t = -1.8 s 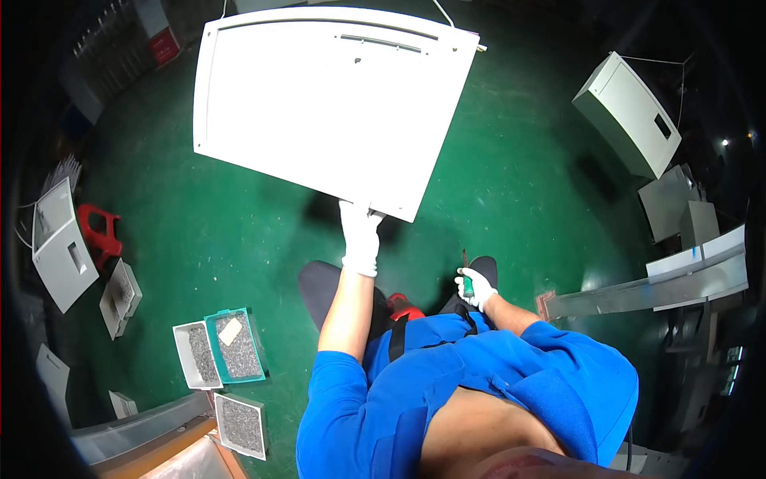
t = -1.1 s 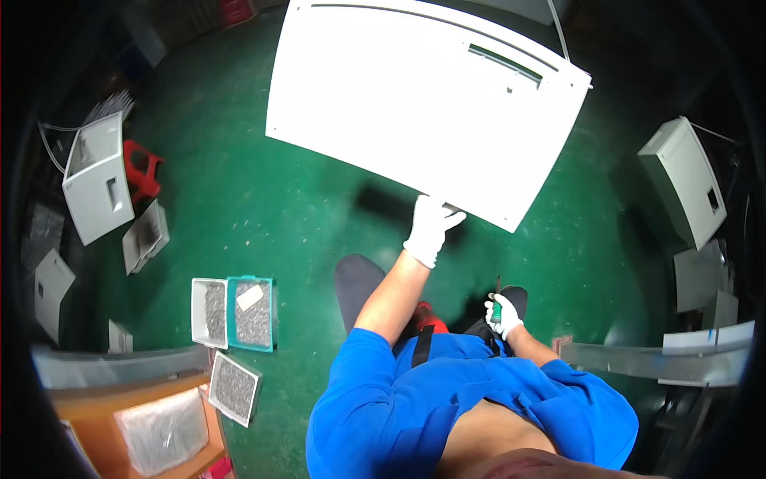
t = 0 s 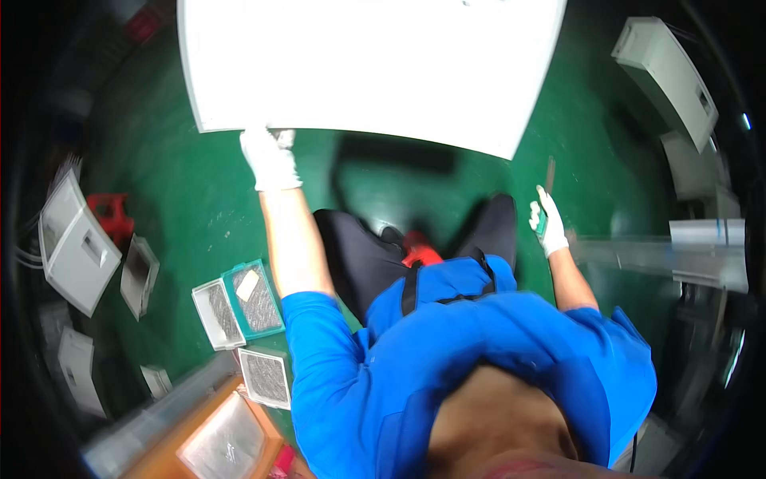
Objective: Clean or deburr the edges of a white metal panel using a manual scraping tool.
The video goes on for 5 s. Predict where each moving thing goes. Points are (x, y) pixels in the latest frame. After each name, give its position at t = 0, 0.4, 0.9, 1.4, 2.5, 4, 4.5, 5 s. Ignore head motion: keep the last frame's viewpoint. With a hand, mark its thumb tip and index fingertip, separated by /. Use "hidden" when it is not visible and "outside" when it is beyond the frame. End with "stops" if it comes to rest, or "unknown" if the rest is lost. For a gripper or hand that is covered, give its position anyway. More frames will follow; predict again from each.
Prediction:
green-handled metal scraper: (546, 204) (577, 190) (615, 180) (419, 94) (351, 65) (455, 70) (436, 58) (451, 49)
white metal cabinet housing: (371, 60) (375, 62) (413, 68) (420, 47) (395, 46) (480, 46) (467, 49) (480, 51)
left hand: (260, 111)/(265, 109) (262, 108)/(268, 101) (290, 111)/(296, 109) (272, 43)/(260, 31) (294, 51)/(267, 36) (377, 22)/(348, 4) (369, 6)/outside (390, 4)/outside
right hand: (542, 195)/(537, 186) (574, 191)/(570, 176) (595, 177)/(605, 161) (447, 111)/(441, 75) (368, 60)/(352, 52) (459, 65)/(454, 34) (440, 62)/(433, 36) (455, 58)/(446, 33)

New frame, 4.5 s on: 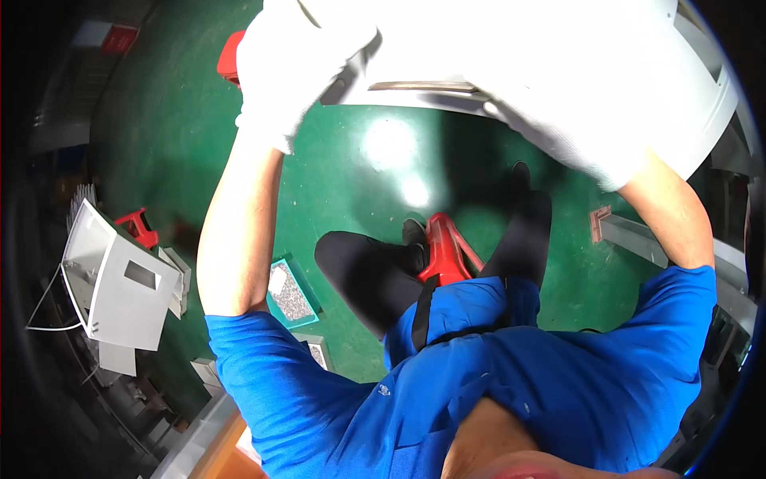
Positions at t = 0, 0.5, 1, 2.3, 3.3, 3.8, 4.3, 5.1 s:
green-handled metal scraper: (479, 89) (499, 68) (555, 52) (624, 98) (532, 149) (507, 215) (453, 190) (484, 199)
white metal cabinet housing: (515, 48) (549, 46) (591, 50) (619, 33) (682, 45) hidden hidden hidden
white metal cabinet housing: (117, 278) (117, 278) (117, 278) (117, 278) (117, 278) (117, 278) (117, 278) (175, 208)
left hand: (365, 11)/outside outside outside outside outside (330, 201)/(333, 198) (231, 326)/(233, 314) (183, 326)/(178, 311)
right hand: (486, 98)/(472, 49) (506, 85)/(491, 40) (571, 64)/(547, 14) (636, 98)/(621, 66) (537, 164)/(540, 156) (501, 221)/(496, 214) (453, 198)/(446, 184) (486, 195)/(479, 192)

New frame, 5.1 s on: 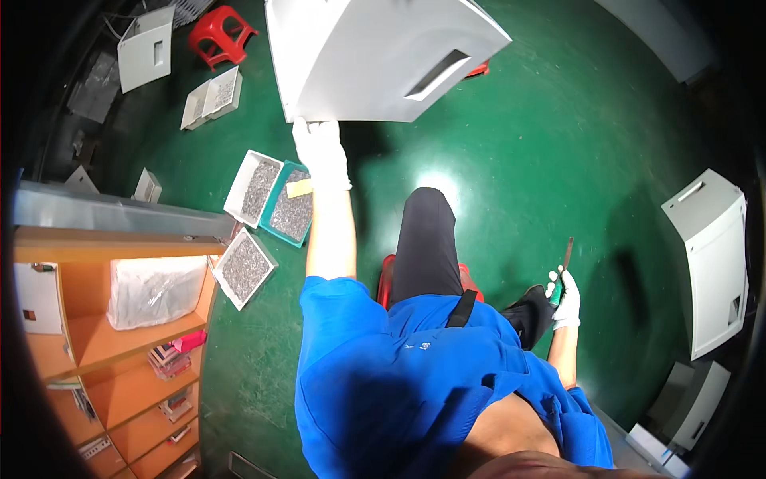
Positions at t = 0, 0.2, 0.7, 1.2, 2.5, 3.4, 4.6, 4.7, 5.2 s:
green-handled metal scraper: (561, 273) (562, 269) (554, 255) (432, 194) (546, 181) (562, 203) (586, 200) (583, 200) (592, 183)
white metal cabinet housing: (377, 57) (390, 59) (401, 67) (419, 56) (448, 25) (461, 44) (475, 32) (471, 32) (479, 51)
left hand: (304, 117)/(307, 104) (349, 121)/(330, 106) (403, 118)/(400, 120) (372, 81)/(383, 82) (475, 110)/(486, 114) (531, 141)/(535, 125) (521, 117)/(526, 122) (519, 117)/(524, 122) (481, 114)/(484, 108)
right hand: (566, 271)/(560, 267) (566, 266)/(559, 262) (557, 255)/(550, 250) (434, 212)/(424, 194) (549, 170)/(547, 166) (572, 192)/(565, 188) (590, 192)/(586, 181) (592, 195)/(589, 183) (596, 174)/(600, 160)

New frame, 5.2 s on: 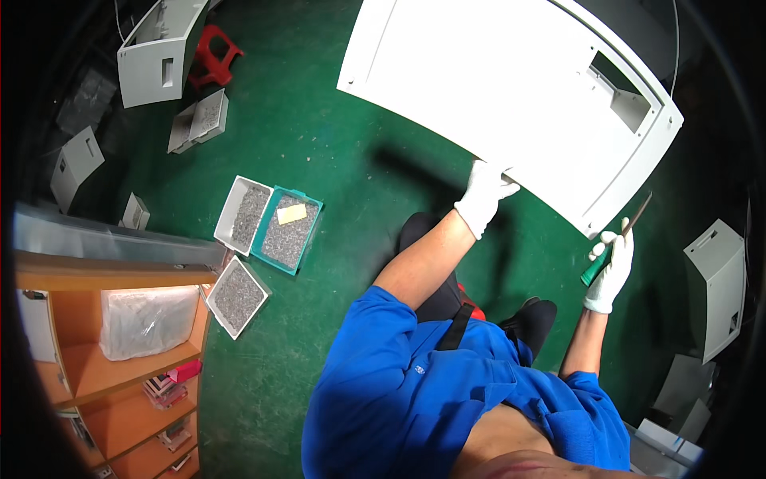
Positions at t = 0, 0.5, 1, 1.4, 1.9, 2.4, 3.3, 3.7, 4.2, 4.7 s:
green-handled metal scraper: (615, 242) (505, 128) (495, 65) (523, 78) (517, 73) (506, 73) (531, 90) (577, 130) (562, 143) (569, 146)
white metal cabinet housing: (509, 96) (531, 96) (529, 104) (550, 107) (557, 111) (562, 127) (585, 146) (595, 142) (606, 149) (611, 157)
left hand: (513, 169)/(514, 161) (526, 150)/(533, 155) (537, 154)/(527, 154) (520, 134)/(506, 133) (534, 138)/(518, 135) (554, 166)/(531, 149) (576, 184)/(556, 168) (581, 184)/(565, 164) (583, 169)/(573, 163) (576, 170)/(584, 174)
right hand: (621, 235)/(623, 218) (511, 141)/(512, 131) (511, 67)/(498, 49) (526, 82)/(510, 66) (513, 66)/(501, 55) (506, 58)/(500, 59) (533, 83)/(525, 79) (591, 135)/(586, 128) (570, 138)/(566, 124) (570, 140)/(567, 123)

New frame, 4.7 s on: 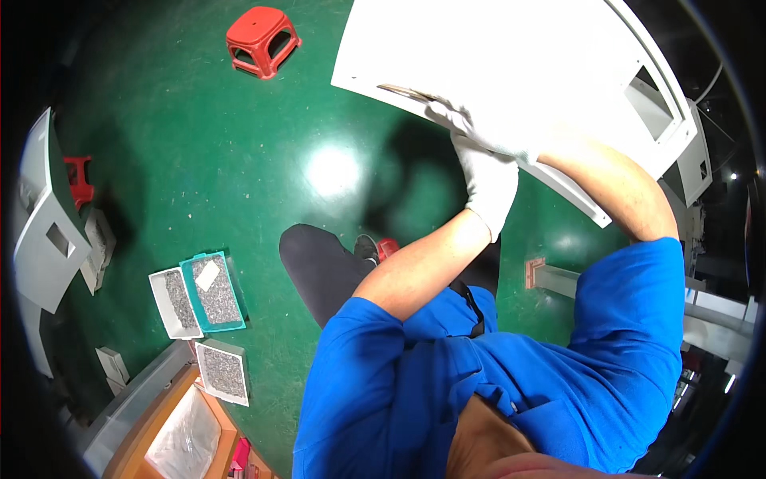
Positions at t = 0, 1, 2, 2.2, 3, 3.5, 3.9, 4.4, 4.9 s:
green-handled metal scraper: (437, 101) (551, 146) (564, 119) (567, 111) (576, 99) (591, 137) (535, 117) (554, 150) (632, 35)
white metal cabinet housing: (515, 78) (547, 82) (582, 104) (585, 101) (610, 101) (644, 77) (642, 78) (647, 69) (652, 67)
left hand: (464, 117)/(479, 118) (520, 120)/(506, 119) (526, 39)/(487, 9) (527, 39)/(488, 2) (563, 21)/outside (574, 34)/outside (569, 35)/(536, 5) (575, 29)/outside (584, 31)/(549, 0)
right hand: (434, 91)/(420, 63) (544, 139)/(545, 130) (573, 125)/(572, 109) (566, 100)/(562, 81) (568, 95)/(559, 72) (580, 150)/(570, 121) (534, 123)/(541, 116) (556, 148)/(546, 147) (636, 11)/outside

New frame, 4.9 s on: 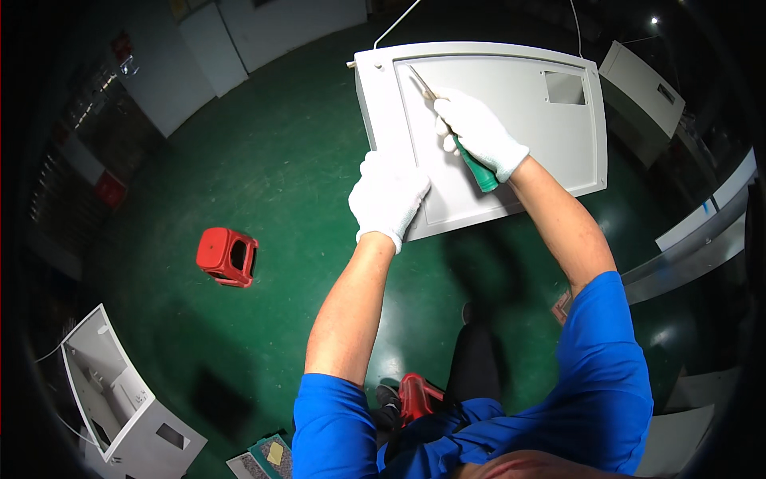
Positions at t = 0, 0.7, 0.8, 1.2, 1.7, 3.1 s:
green-handled metal scraper: (452, 129) (379, 124) (374, 113) (404, 151) (436, 78) (469, 70)
white metal cabinet housing: (485, 134) (470, 136) (466, 138) (449, 143) (440, 143) (476, 119)
left hand: (419, 174)/(388, 168) (406, 178)/(370, 173) (402, 177)/(365, 174) (383, 183)/(349, 182) (359, 182)/(331, 172) (413, 57)/(409, 75)
right hand: (436, 109)/(426, 101) (366, 91)/(362, 99) (366, 86)/(357, 96) (389, 110)/(384, 102) (427, 83)/(422, 70) (455, 70)/(457, 69)

